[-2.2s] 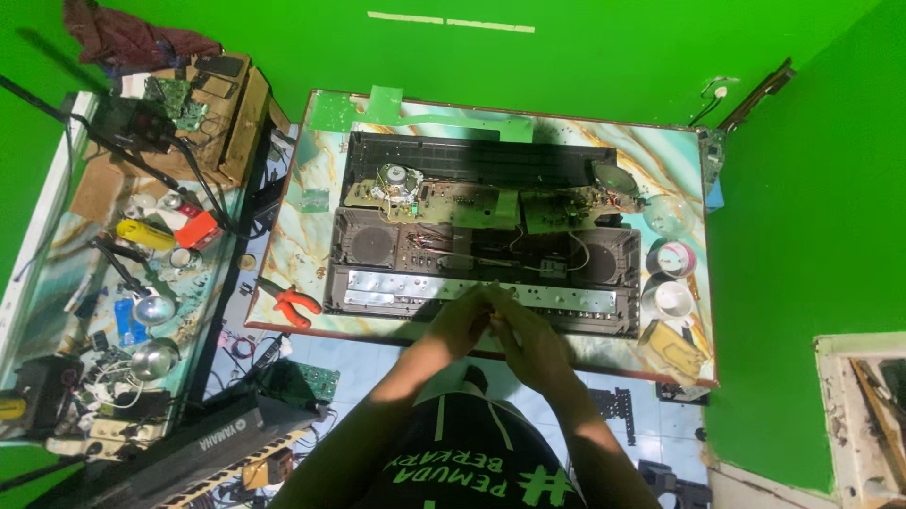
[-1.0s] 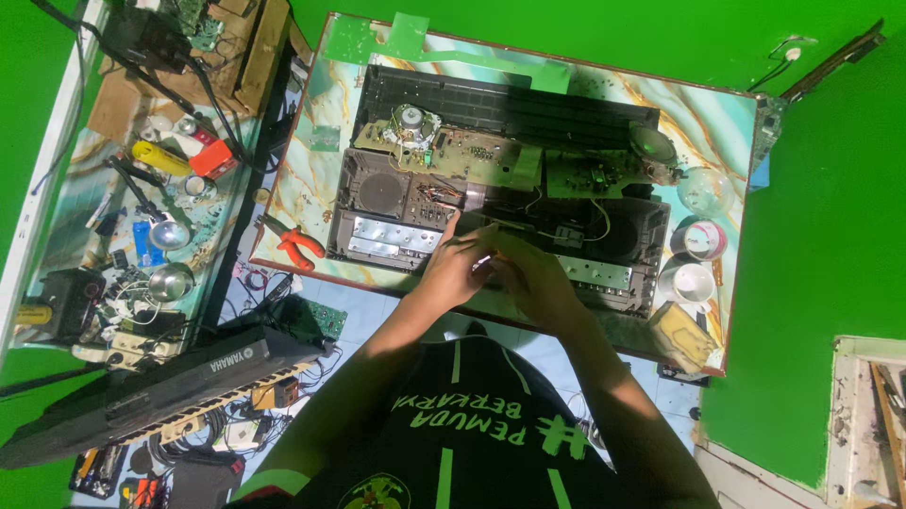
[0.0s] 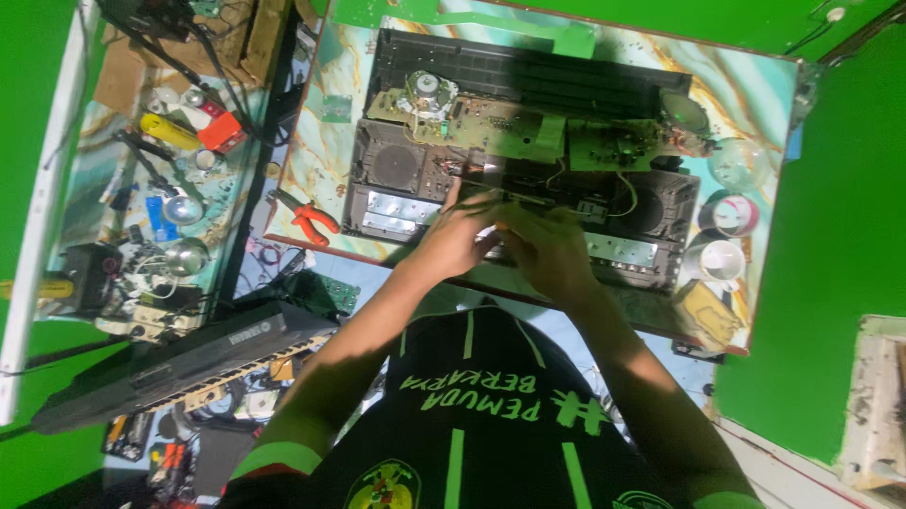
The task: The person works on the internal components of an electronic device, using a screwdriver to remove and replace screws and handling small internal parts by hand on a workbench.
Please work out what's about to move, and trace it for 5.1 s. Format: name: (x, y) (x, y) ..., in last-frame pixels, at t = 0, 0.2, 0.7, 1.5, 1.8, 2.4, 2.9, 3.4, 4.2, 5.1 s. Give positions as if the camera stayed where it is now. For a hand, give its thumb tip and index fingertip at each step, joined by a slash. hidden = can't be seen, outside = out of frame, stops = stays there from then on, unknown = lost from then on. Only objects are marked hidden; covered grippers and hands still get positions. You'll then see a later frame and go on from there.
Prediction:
orange and black screwdriver: (501, 229) (504, 220) (508, 217) (505, 223) (505, 220) (503, 223) (500, 226) (504, 226) (503, 220) (467, 192)
left hand: (492, 238)/(505, 218) (496, 231)/(504, 211) (499, 231)/(508, 212) (498, 236)/(504, 222) (496, 233)/(508, 208) (491, 243)/(500, 238) (492, 242)/(504, 224) (495, 240)/(509, 230) (497, 238)/(510, 204) (477, 199)/(485, 193)
right hand: (500, 235)/(499, 218) (501, 225)/(506, 209) (501, 225)/(508, 204) (505, 233)/(498, 208) (501, 228)/(506, 208) (492, 227)/(496, 208) (495, 237)/(500, 210) (496, 232)/(499, 212) (496, 225)/(504, 209) (499, 252)/(508, 236)

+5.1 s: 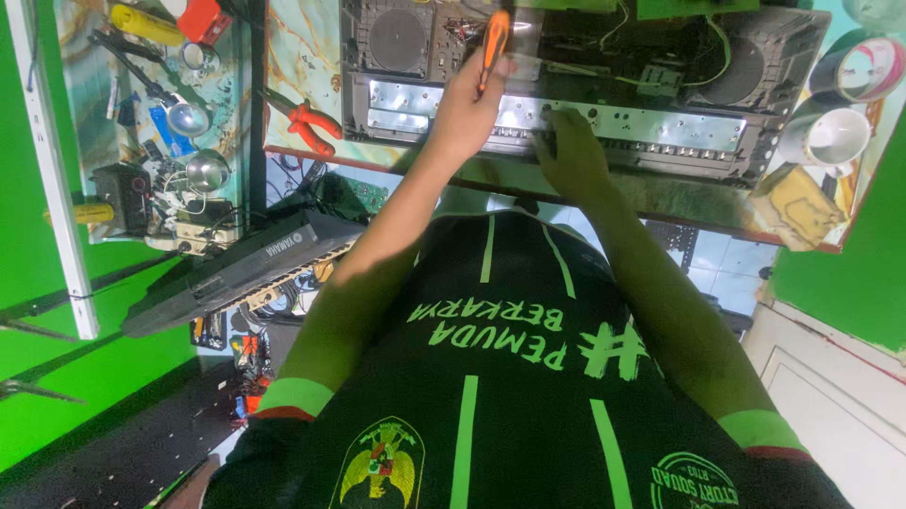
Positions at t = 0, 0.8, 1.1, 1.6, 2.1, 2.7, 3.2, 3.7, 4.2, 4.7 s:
orange and black screwdriver: (490, 59) (522, 118) (524, 126) (557, 130) (580, 121) (646, 191) (625, 213) (613, 215) (617, 219) (637, 229)
left hand: (503, 67)/(514, 57) (519, 135)/(525, 126) (523, 142)/(518, 131) (503, 161)/(503, 156) (474, 163)/(474, 155) (495, 169)/(499, 160) (454, 130)/(454, 113) (472, 119)/(467, 115) (481, 124)/(474, 111) (497, 125)/(494, 116)
right hand: (533, 139)/(545, 116) (545, 142)/(542, 122) (544, 142)/(544, 129) (583, 118)/(582, 117) (547, 131)/(549, 128) (538, 172)/(546, 171) (531, 159)/(515, 147) (523, 155)/(516, 147) (527, 158)/(521, 150) (548, 158)/(532, 151)

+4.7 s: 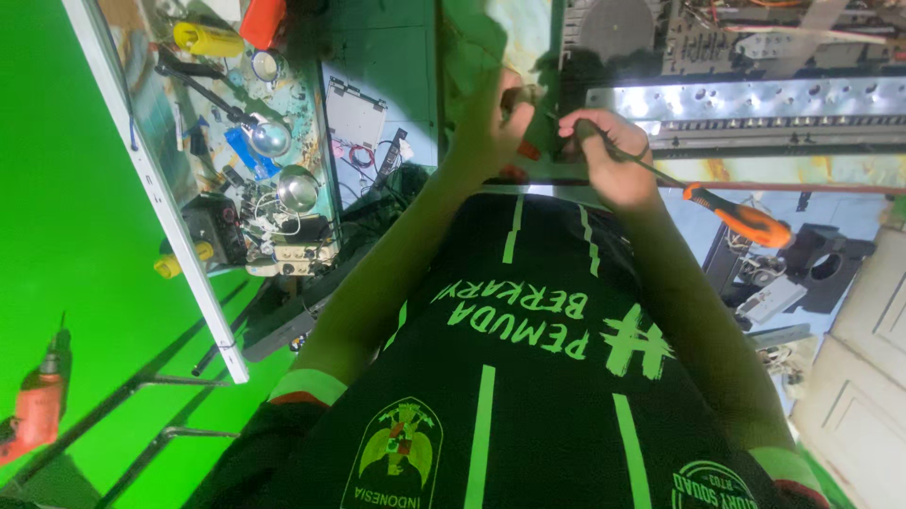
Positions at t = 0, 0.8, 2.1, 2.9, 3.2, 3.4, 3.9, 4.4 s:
orange and black screwdriver: (691, 192) (776, 211) (835, 173) (832, 80) (778, 39) (734, 22) (610, 53) (598, 69)
left hand: (526, 105)/(522, 96) (643, 112)/(638, 107) (673, 131)/(689, 100) (687, 151)/(658, 167) (672, 134)/(646, 159) (658, 127)/(635, 155) (603, 106)/(602, 124) (593, 108)/(595, 124)
right hand: (583, 130)/(566, 125) (658, 114)/(654, 110) (683, 120)/(684, 122) (727, 91)/(729, 79) (726, 83)/(708, 79) (757, 61)/(703, 83) (672, 99)/(675, 89) (637, 113)/(630, 110)

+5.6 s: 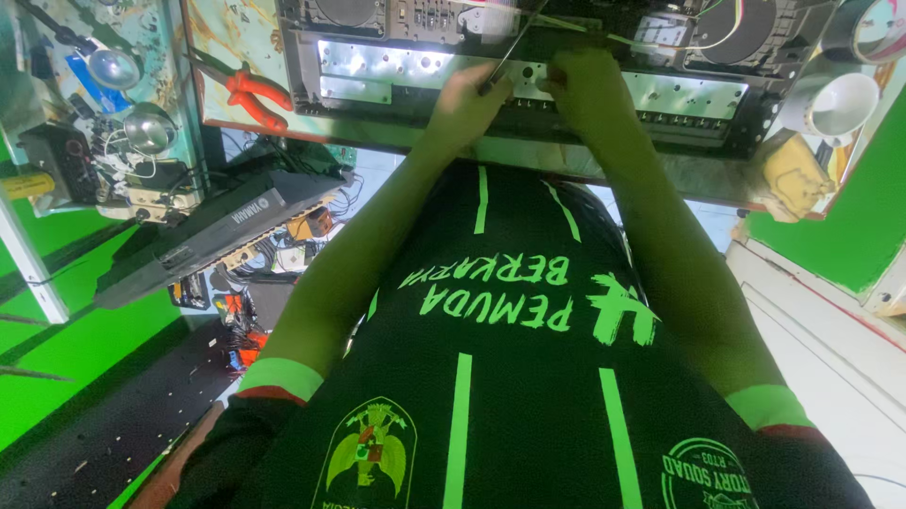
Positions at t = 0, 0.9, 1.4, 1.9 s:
right hand: (538, 83)/(553, 82) (550, 106)/(549, 77) (554, 110)/(551, 78) (563, 109)/(552, 81)

